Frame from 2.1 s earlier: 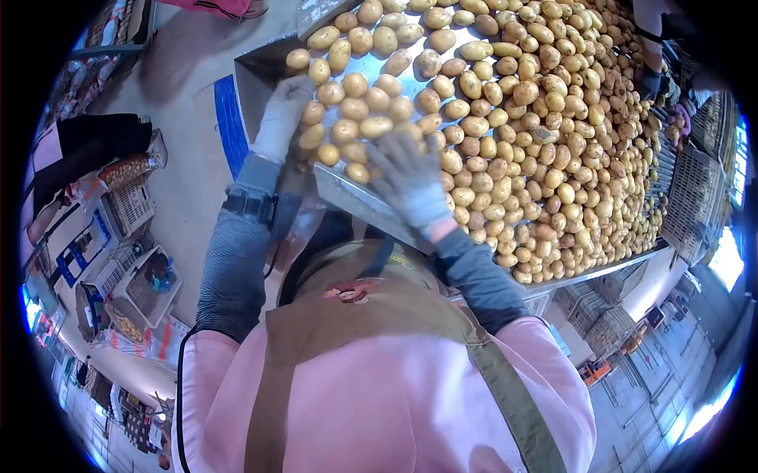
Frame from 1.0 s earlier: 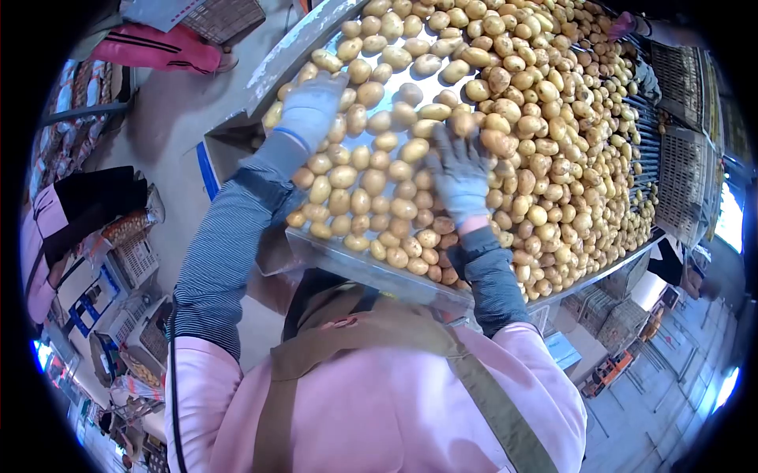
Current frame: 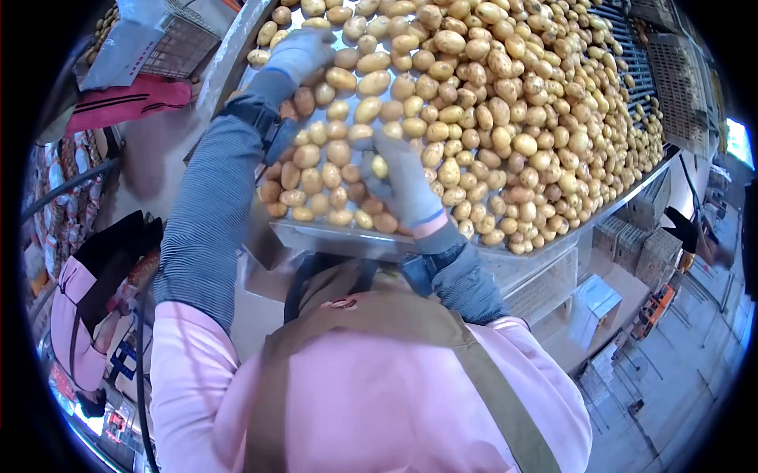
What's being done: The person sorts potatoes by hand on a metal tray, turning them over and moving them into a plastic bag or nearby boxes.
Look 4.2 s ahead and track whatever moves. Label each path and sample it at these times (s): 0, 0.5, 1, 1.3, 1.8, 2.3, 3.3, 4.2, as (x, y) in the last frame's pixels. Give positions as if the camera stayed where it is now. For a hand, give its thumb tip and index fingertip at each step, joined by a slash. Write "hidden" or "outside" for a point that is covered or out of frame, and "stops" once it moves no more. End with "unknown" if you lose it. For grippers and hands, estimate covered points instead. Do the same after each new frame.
small pale yellow potato: (379, 167) (478, 318) hidden hidden hidden hidden hidden hidden
small yellow potatoes: hidden hidden hidden hidden hidden hidden (428, 112) (473, 321)
left hand: (331, 48)/(329, 37) (322, 164)/(324, 155) (360, 206)/(367, 191) (370, 227)/(368, 207) (397, 187)/(402, 177) (430, 258)/(437, 239) (508, 377)/(508, 359) (373, 254)/(372, 239)
right hand: (372, 145)/(359, 145) (485, 313)/(473, 308) (410, 192)/(425, 165) (387, 207)/(390, 185) (478, 302)/(474, 302) (452, 294)/(451, 279) (415, 147)/(414, 131) (479, 301)/(472, 298)

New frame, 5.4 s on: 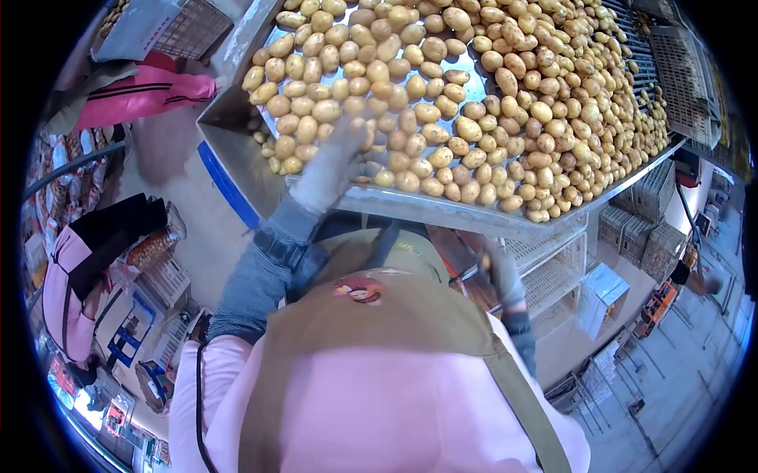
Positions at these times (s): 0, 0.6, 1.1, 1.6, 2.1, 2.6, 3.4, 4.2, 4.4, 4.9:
oval yellow potato: hidden hidden hidden hidden hidden (429, 186) (416, 250) (472, 244) (404, 219) hidden
left hand: (350, 119)/(376, 122) (263, 126)/(265, 121) (323, 96)/(311, 89) (367, 119)/(359, 105) (376, 133)/(364, 123) (309, 135)/(319, 150) (406, 225)/(414, 196) (375, 188)/(370, 151) (393, 198)/(396, 165) (294, 161)/(280, 150)
right hand: (489, 245)/(489, 239) (349, 154)/(341, 120) (391, 106)/(388, 85) (411, 145)/(403, 135) (468, 182)/(477, 166) (412, 186)/(427, 153) (422, 218)/(401, 230) (460, 240)/(465, 215) (410, 213)/(404, 176) (538, 245)/(558, 238)

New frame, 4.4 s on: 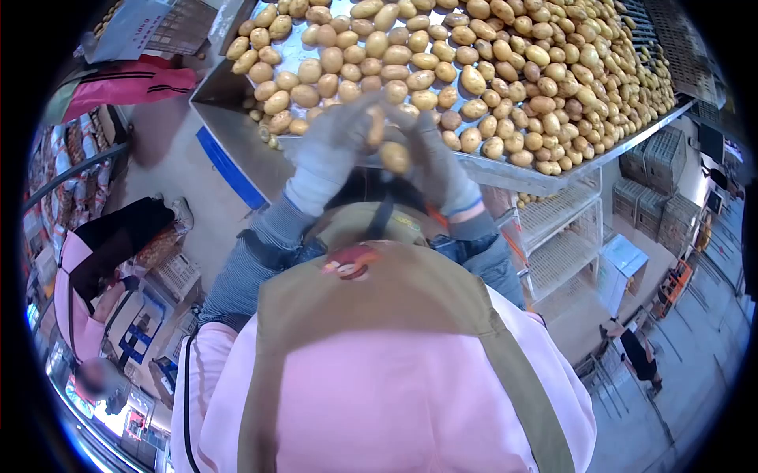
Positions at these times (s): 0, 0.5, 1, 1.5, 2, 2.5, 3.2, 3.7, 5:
left hand: (377, 127)/(379, 96) (282, 119)/(269, 113) (268, 139)/(264, 124) (303, 119)/(298, 99) (281, 107)/(279, 93) (307, 88)/(307, 74) (280, 75)/(274, 60) (338, 111)/(339, 85) (328, 130)/(328, 108)
right hand: (399, 146)/(390, 111) (552, 197)/(573, 191) (299, 27)/(296, 0) (361, 122)/(353, 97) (541, 200)/(541, 203) (352, 105)/(339, 76) (370, 97)/(369, 63) (366, 113)/(359, 89) (415, 116)/(421, 83)

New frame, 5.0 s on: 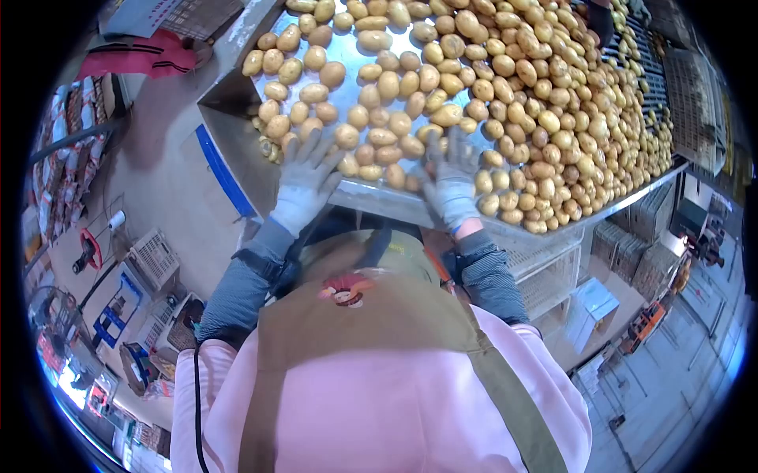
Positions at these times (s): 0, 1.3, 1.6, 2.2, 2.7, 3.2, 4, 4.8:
round tan potato: hidden (420, 61) (420, 61) (437, 57) (524, 280) hidden hidden hidden
left hand: (337, 174)/(341, 151) (309, 137)/(302, 105) (363, 187)/(371, 156) (380, 120)/(394, 99) (417, 181)/(434, 161) (378, 169)/(399, 155) (363, 166)/(363, 146) (451, 97)/(447, 62)
right hand: (422, 171)/(434, 140) (383, 149)/(387, 111) (419, 178)/(443, 144) (434, 50)/(432, 44) (547, 284)/(538, 274) (570, 288)/(570, 279) (431, 85)/(440, 61) (483, 205)/(497, 194)

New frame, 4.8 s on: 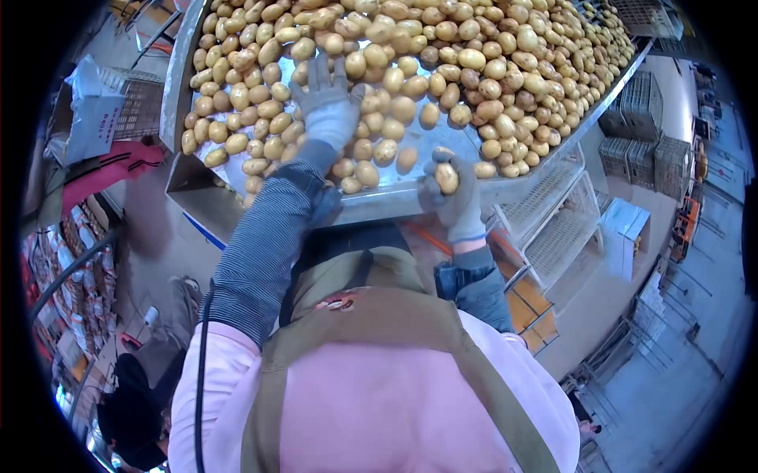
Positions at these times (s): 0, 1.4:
oval golden potato: (447, 177) (560, 258)
left hand: (359, 86)/(338, 59) (392, 232)/(390, 219)
right hand: (429, 172)/(438, 155) (569, 260)/(568, 258)

